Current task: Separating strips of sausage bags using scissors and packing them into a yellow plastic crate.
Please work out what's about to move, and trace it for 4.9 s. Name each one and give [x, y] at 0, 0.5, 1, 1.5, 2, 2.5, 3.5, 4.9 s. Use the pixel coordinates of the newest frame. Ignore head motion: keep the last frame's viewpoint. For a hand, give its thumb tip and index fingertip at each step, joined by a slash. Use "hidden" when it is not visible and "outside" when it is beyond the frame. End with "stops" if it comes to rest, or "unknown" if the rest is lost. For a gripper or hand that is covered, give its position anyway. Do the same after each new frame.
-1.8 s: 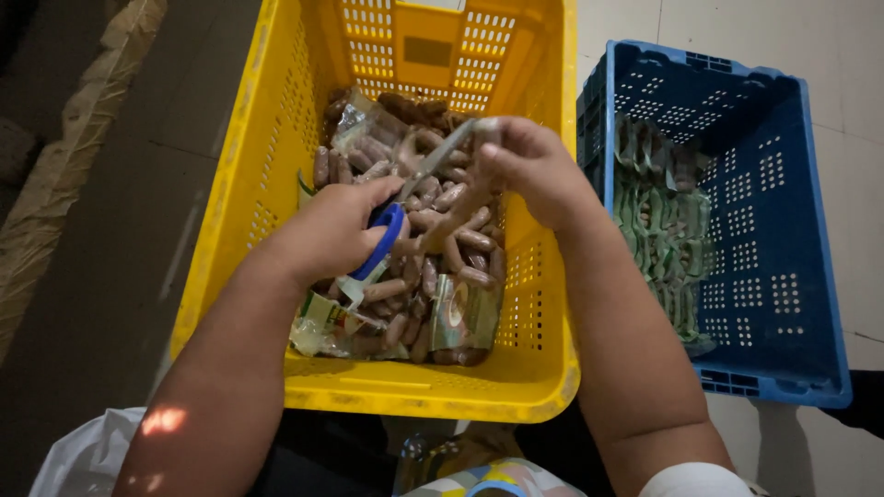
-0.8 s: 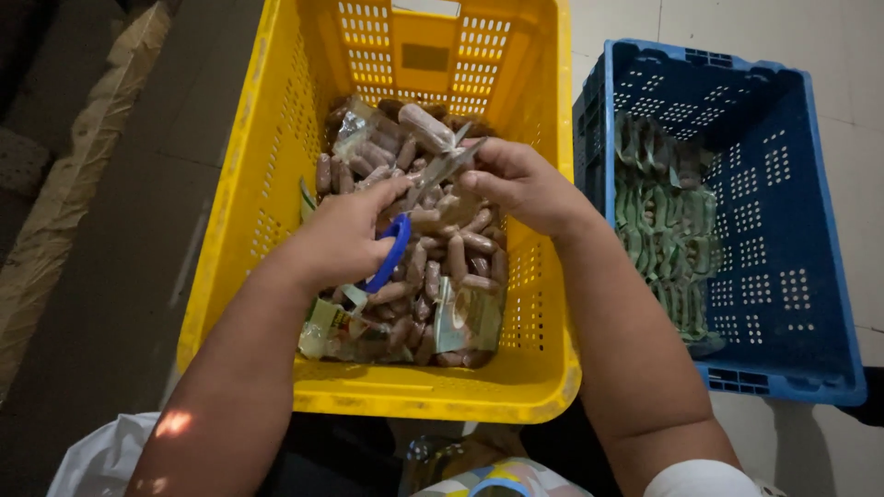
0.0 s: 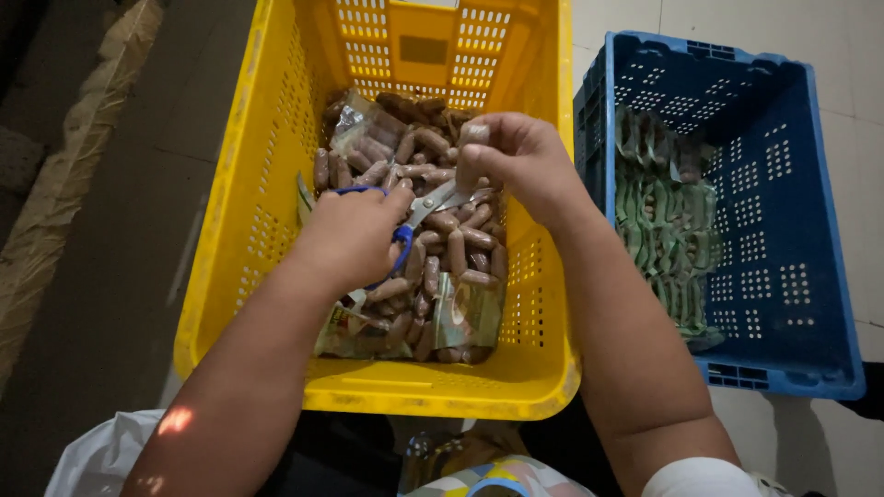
blue-handled scissors: [409, 221] [399, 201] [400, 211] [406, 216] [405, 202] [410, 221] [385, 212] [417, 231]
string of linked sausages: [470, 168] [462, 168] [479, 163] [467, 175] [468, 194] [468, 187] [480, 157] [484, 166]
left hand: [394, 245]/[405, 196] [398, 231]/[403, 197] [399, 235]/[409, 184] [399, 240]/[413, 193] [394, 238]/[399, 214] [408, 241]/[411, 189] [380, 240]/[395, 200] [404, 251]/[423, 208]
right hand: [458, 152]/[457, 128] [456, 175]/[445, 160] [491, 129]/[485, 117] [471, 155]/[460, 127] [460, 171]/[460, 161] [471, 147]/[463, 126] [471, 159]/[458, 133] [484, 128]/[465, 124]

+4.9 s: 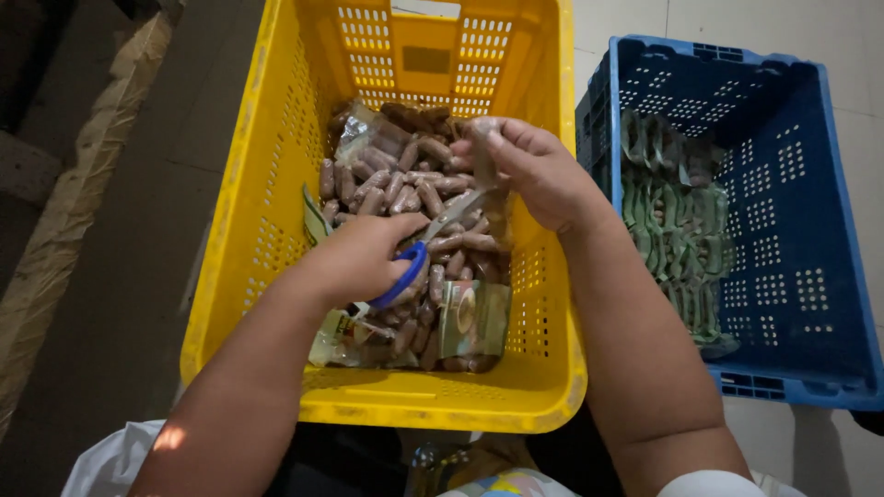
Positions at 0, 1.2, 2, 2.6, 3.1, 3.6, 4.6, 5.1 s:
blue-handled scissors: [420, 244] [402, 233] [413, 237] [389, 220] [364, 211] [363, 181] [407, 234] [405, 240]
string of linked sausages: [486, 179] [476, 205] [480, 196] [475, 213] [446, 262] [458, 135] [474, 197] [493, 200]
left hand: [406, 265]/[426, 221] [391, 261]/[410, 214] [401, 264]/[407, 213] [374, 247]/[381, 237] [362, 234]/[355, 207] [370, 208]/[377, 170] [407, 263]/[426, 226] [392, 269]/[408, 223]
right hand: [485, 141]/[467, 137] [465, 203]/[452, 184] [474, 153]/[484, 126] [476, 152]/[484, 154] [432, 214]/[467, 196] [453, 105]/[440, 109] [460, 227]/[459, 203] [499, 167]/[496, 140]

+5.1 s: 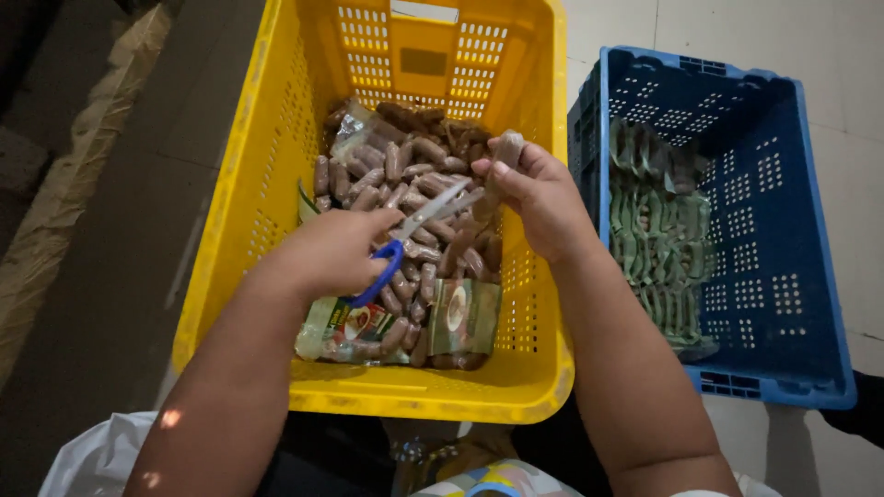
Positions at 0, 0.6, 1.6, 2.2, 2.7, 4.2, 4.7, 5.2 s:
blue-handled scissors: [399, 237] [406, 225] [416, 245] [409, 223] [427, 240] hidden [361, 288] [361, 288]
string of linked sausages: [486, 200] [473, 193] [482, 198] [479, 199] [483, 171] hidden hidden hidden
green and clear plastic pouch: [463, 318] [463, 318] [463, 318] [463, 318] [463, 318] [463, 318] [467, 318] [438, 290]
left hand: [386, 265]/[402, 220] [403, 259]/[415, 210] [410, 265]/[425, 227] [393, 248]/[411, 208] [409, 263]/[425, 221] [363, 270]/[368, 265] [463, 300]/[458, 277] [426, 249]/[422, 246]
right hand: [493, 168]/[491, 142] [461, 198]/[456, 183] [481, 172]/[471, 152] [469, 187]/[466, 175] [474, 179]/[471, 155] [474, 189]/[491, 117] [473, 176]/[488, 134] [481, 165]/[479, 149]

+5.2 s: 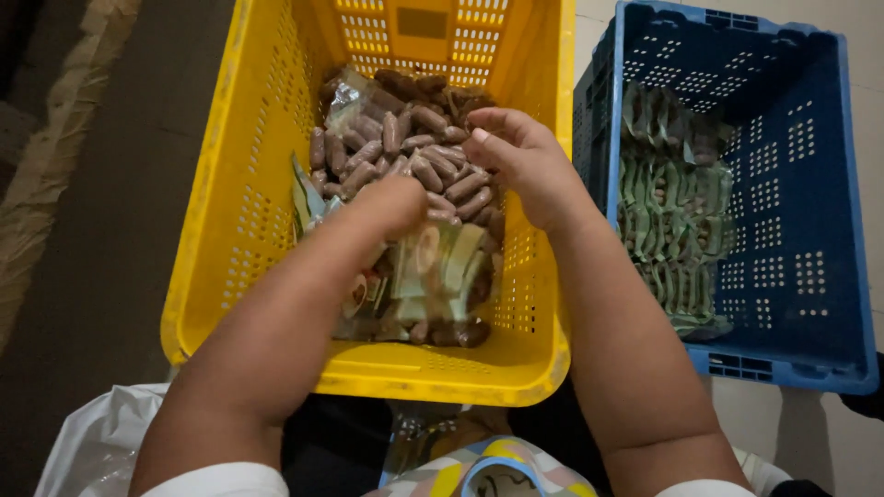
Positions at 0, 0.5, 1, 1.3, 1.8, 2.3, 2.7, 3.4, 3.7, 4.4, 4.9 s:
green and clear plastic pouch: [435, 265] [483, 134] [484, 156] [484, 164] [480, 150] [475, 155] [458, 153] [464, 163] [465, 183] [458, 111] [482, 120]
left hand: [423, 223]/[418, 220] [423, 151]/[429, 159] [439, 166]/[436, 165] [468, 168]/[463, 152] [490, 172]/[469, 135] [465, 117]/[450, 109] [430, 132]/[444, 117] [403, 143]/[406, 119] [455, 184]/[460, 167] [448, 141]/[440, 147] [447, 145]/[429, 149]
right hand: [473, 132]/[474, 116] [545, 87]/[474, 126] [483, 124]/[480, 133] [470, 142]/[472, 141] [468, 136]/[483, 145] [495, 119]/[497, 131] [508, 130]/[484, 123] [488, 125]/[479, 117] [478, 133]/[470, 126] [501, 100]/[459, 108] [491, 127]/[487, 104]

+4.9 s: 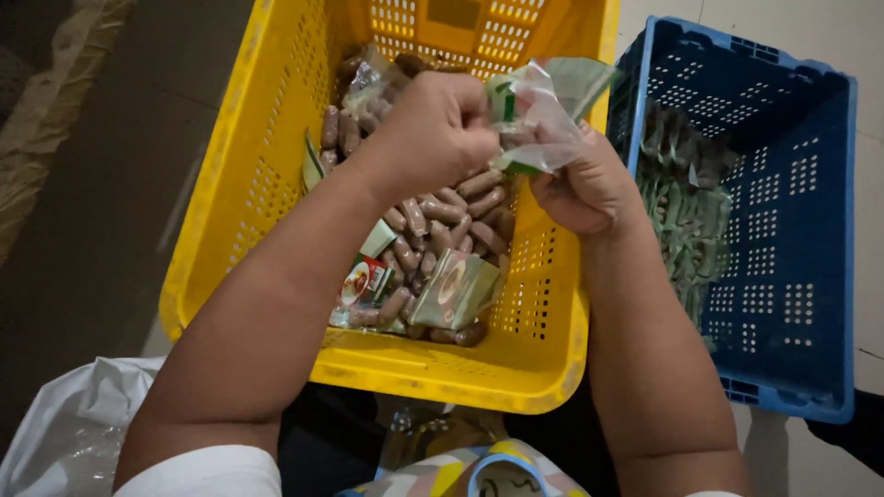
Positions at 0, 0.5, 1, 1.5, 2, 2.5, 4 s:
green and clear plastic pouch: [546, 117] [549, 103] [551, 105] [531, 123] [569, 104] [553, 111] [554, 117]
left hand: [485, 138]/[470, 140] [460, 158]/[464, 153] [449, 197]/[450, 183] [481, 131]/[488, 141] [475, 103]/[458, 93] [416, 213]/[414, 208] [448, 161]/[457, 142]
right hand: [530, 124]/[527, 100] [565, 94]/[543, 100] [593, 81]/[547, 78] [548, 120]/[521, 99] [606, 96]/[558, 87] [586, 98]/[547, 94] [635, 80]/[554, 64]

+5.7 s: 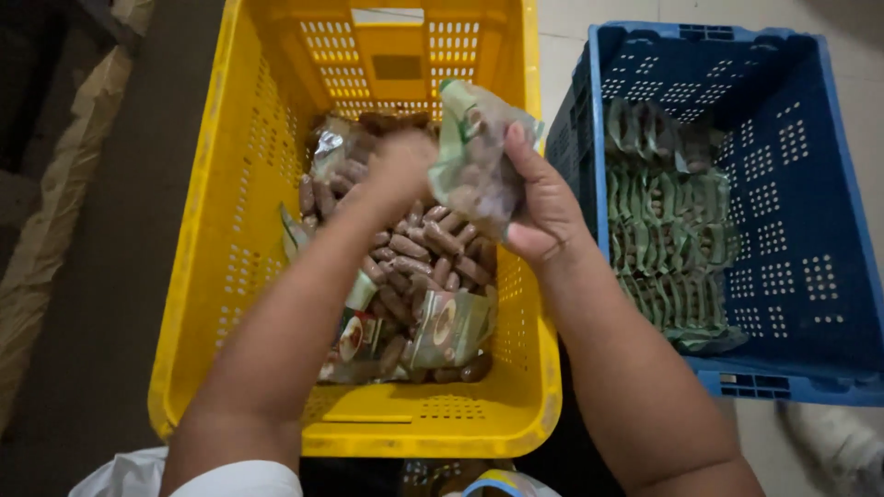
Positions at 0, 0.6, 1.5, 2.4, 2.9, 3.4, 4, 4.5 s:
green and clear plastic pouch: [482, 157] [476, 163] [470, 181] [459, 176] [438, 210] [451, 182] [335, 142] [344, 159]
left hand: [408, 165]/[413, 170] [421, 178]/[409, 140] [453, 158]/[443, 164] outside [342, 255]/[310, 197] [390, 160]/[379, 150] [327, 117]/[323, 127] [336, 161]/[344, 157]
right hand: [511, 121]/[480, 128] [501, 126]/[474, 136] [482, 148]/[462, 150] [464, 192]/[459, 169] [445, 213]/[439, 185] [484, 161]/[461, 150] [477, 150]/[484, 133] [468, 189]/[477, 131]

